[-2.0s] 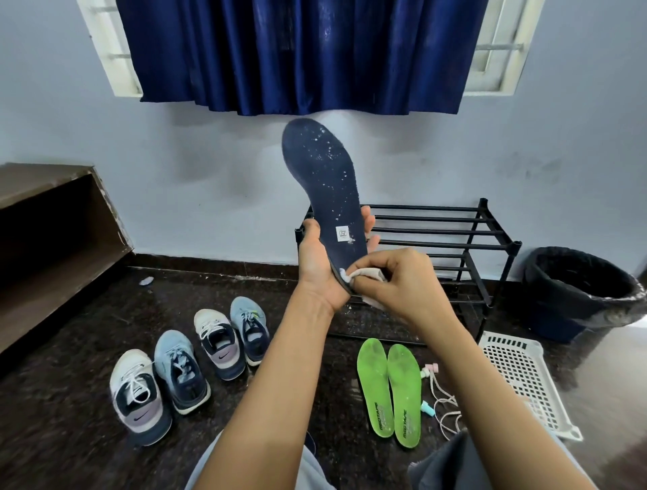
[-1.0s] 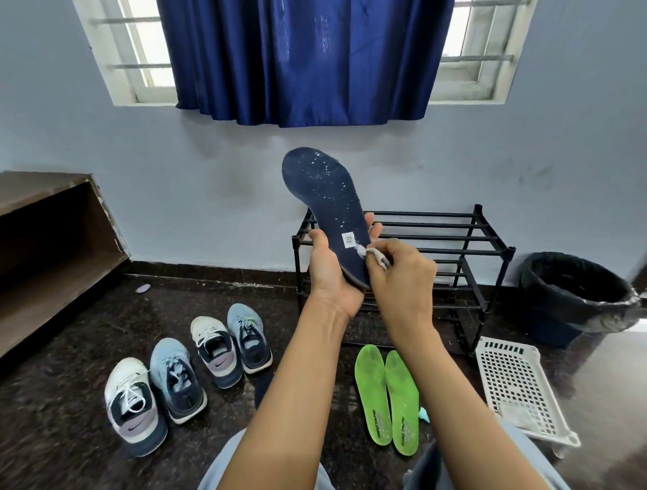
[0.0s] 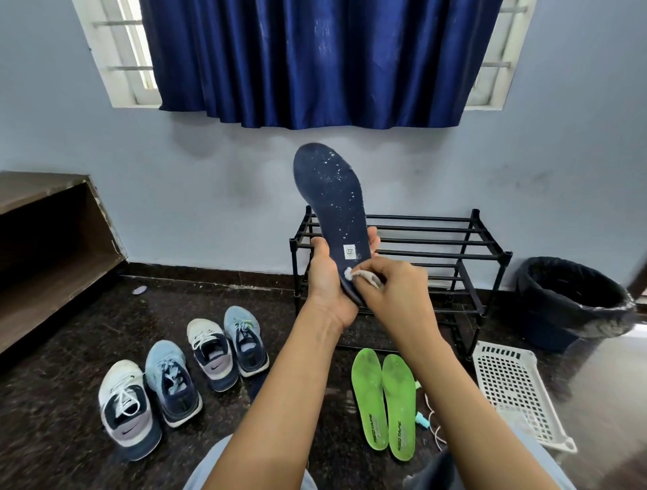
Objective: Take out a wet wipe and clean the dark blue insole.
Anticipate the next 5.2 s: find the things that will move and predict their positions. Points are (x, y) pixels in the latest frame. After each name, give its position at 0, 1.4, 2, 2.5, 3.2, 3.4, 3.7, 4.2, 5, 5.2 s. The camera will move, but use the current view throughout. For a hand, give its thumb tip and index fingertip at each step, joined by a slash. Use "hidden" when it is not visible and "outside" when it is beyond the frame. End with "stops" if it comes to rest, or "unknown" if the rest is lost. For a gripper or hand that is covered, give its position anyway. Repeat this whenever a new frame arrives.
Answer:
dark blue insole: (340, 217) (351, 215) (344, 218) (340, 228) (339, 221) (337, 232) (342, 220) (339, 227) (338, 219) (350, 224)
white wet wipe: (364, 276) (366, 262) (360, 274) (353, 279) (346, 276) (346, 272) (349, 282) (347, 278) (346, 283) (350, 259)
left hand: (320, 235)/(365, 230) (329, 237)/(377, 245) (321, 234)/(374, 239) (314, 238)/(370, 249) (317, 240)/(364, 255) (317, 240)/(367, 254) (319, 243)/(366, 257) (322, 240)/(365, 257) (325, 238)/(360, 254) (336, 244)/(367, 255)
right hand: (357, 275)/(350, 274) (366, 265)/(355, 261) (358, 275)/(349, 271) (347, 282)/(336, 277) (340, 279)/(327, 273) (340, 275)/(329, 269) (341, 284)/(330, 276) (342, 279)/(331, 272) (339, 286)/(326, 279) (343, 262)/(334, 256)

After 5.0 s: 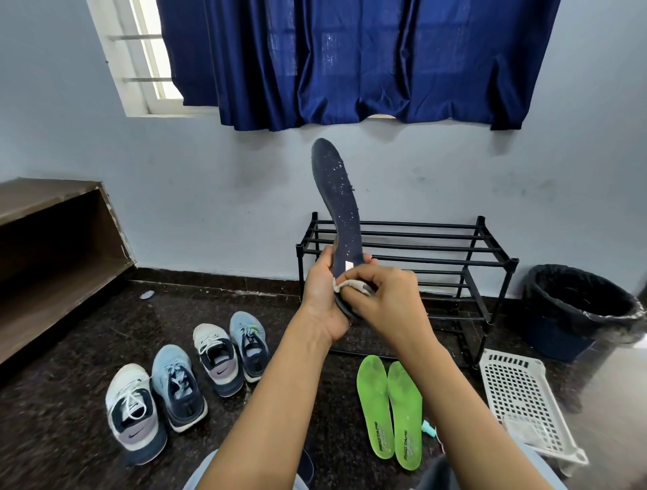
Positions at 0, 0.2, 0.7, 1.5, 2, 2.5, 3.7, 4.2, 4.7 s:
dark blue insole: (346, 224) (357, 229) (360, 228) (336, 227) (333, 231) (330, 232) (341, 232) (347, 228) (355, 235)
white wet wipe: (354, 286) (357, 263) (359, 265) (354, 290) (353, 290) (357, 280) (365, 267) (365, 269) (376, 260)
left hand: (333, 243)/(367, 259) (343, 248)/(374, 259) (338, 250)/(377, 261) (316, 234)/(368, 251) (313, 233)/(364, 244) (312, 238)/(362, 246) (328, 248)/(372, 254) (334, 249)/(374, 260) (340, 251)/(381, 259)
right hand: (347, 289)/(334, 282) (350, 266)/(341, 259) (353, 266)/(344, 260) (350, 295)/(336, 292) (351, 292)/(336, 289) (354, 276)/(346, 275) (360, 265)/(355, 263) (359, 268)/(353, 262) (372, 258)/(367, 254)

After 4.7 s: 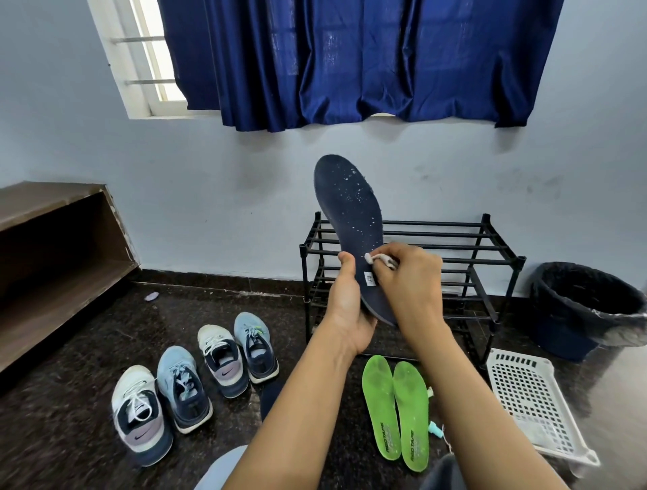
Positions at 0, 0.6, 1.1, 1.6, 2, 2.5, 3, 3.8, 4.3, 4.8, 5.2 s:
dark blue insole: (359, 234) (356, 239) (354, 226) (359, 235) (356, 236) (345, 238) (336, 243) (346, 241) (350, 247) (351, 238) (356, 232)
white wet wipe: (381, 260) (373, 266) (361, 275) (361, 274) (364, 273) (368, 267) (367, 267) (360, 274) (366, 272) (371, 269) (375, 267)
left hand: (344, 251)/(386, 259) (340, 251)/(383, 263) (332, 249)/(377, 262) (331, 250)/(378, 266) (329, 244)/(379, 263) (331, 247)/(376, 253) (320, 247)/(368, 249) (316, 244)/(374, 259) (335, 251)/(381, 264) (331, 244)/(384, 257) (339, 245)/(383, 253)
right hand: (377, 257)/(371, 254) (369, 267)/(361, 261) (356, 276)/(346, 269) (353, 275)/(346, 271) (357, 272)/(350, 269) (367, 270)/(358, 264) (367, 271)/(359, 266) (354, 278)/(344, 272) (358, 274)/(349, 268) (362, 269)/(355, 264) (365, 269)/(361, 265)

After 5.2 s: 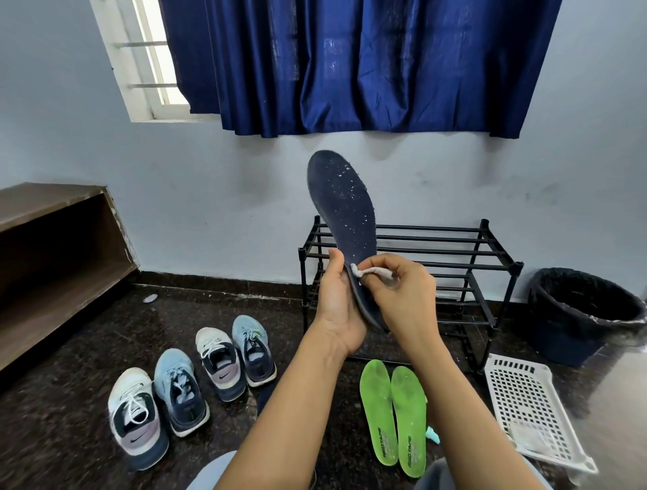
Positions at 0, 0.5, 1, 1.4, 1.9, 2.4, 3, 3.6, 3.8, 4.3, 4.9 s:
dark blue insole: (354, 236) (331, 269) (327, 262) (332, 269) (340, 267) (342, 268) (330, 267) (340, 266) (340, 263) (343, 265) (346, 268)
white wet wipe: (372, 272) (360, 293) (344, 291) (345, 296) (354, 291) (361, 283) (350, 296) (365, 280) (362, 285) (363, 290) (366, 275)
left hand: (337, 249)/(381, 257) (305, 226)/(356, 243) (291, 231)/(353, 235) (285, 239)/(355, 253) (292, 239)/(364, 252) (295, 241)/(368, 254) (281, 242)/(353, 245) (297, 243)/(369, 251) (295, 243)/(365, 250) (297, 243)/(367, 245) (300, 245)/(373, 251)
right hand: (363, 273)/(358, 270) (350, 299)/(346, 294) (334, 293)/(328, 289) (339, 301)/(327, 300) (351, 293)/(339, 291) (358, 287)/(349, 284) (340, 299)/(332, 295) (357, 278)/(354, 280) (353, 283)/(352, 289) (352, 286)/(352, 295) (364, 277)/(357, 276)

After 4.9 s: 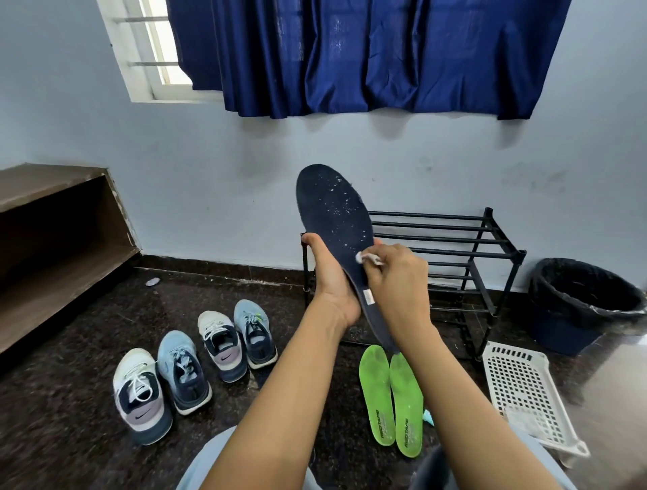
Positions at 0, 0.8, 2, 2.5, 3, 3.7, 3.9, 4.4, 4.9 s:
dark blue insole: (350, 251) (347, 245) (336, 251) (336, 250) (343, 252) (345, 246) (340, 246) (348, 252) (360, 262)
white wet wipe: (369, 258) (354, 260) (352, 279) (359, 272) (368, 272) (374, 249) (359, 257) (366, 257) (371, 251)
left hand: (304, 227)/(377, 234) (303, 227)/(369, 238) (288, 223)/(356, 231) (290, 226)/(355, 226) (298, 230)/(367, 232) (302, 232)/(377, 237) (298, 235)/(371, 235) (306, 233)/(374, 243) (317, 234)/(384, 253)
right hand: (367, 260)/(360, 258) (350, 264)/(340, 257) (341, 278)/(333, 275) (350, 271)/(342, 271) (359, 271)/(357, 276) (369, 246)/(368, 263) (354, 257)/(356, 272) (361, 255)/(359, 267) (369, 249)/(364, 258)

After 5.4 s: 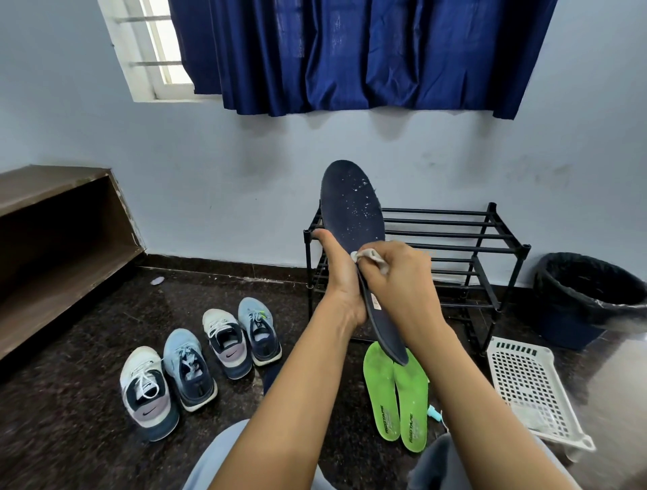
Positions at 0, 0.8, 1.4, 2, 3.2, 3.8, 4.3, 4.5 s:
dark blue insole: (362, 245) (362, 242) (369, 262) (369, 267) (376, 268) (372, 266) (362, 267) (372, 262)
white wet wipe: (371, 257) (368, 255) (372, 245) (372, 249) (384, 243) (391, 252) (380, 258) (392, 242)
left hand: (315, 227)/(382, 238) (324, 216)/(383, 244) (344, 230)/(397, 247) (354, 232)/(398, 261) (357, 230)/(409, 266) (344, 225)/(398, 257) (330, 226)/(386, 247) (338, 226)/(390, 248)
right hand: (365, 255)/(363, 262) (361, 255)/(353, 256) (372, 247)/(361, 243) (371, 248)/(361, 244) (387, 244)/(377, 240) (382, 249)/(375, 248) (371, 256)/(366, 255) (388, 240)/(382, 239)

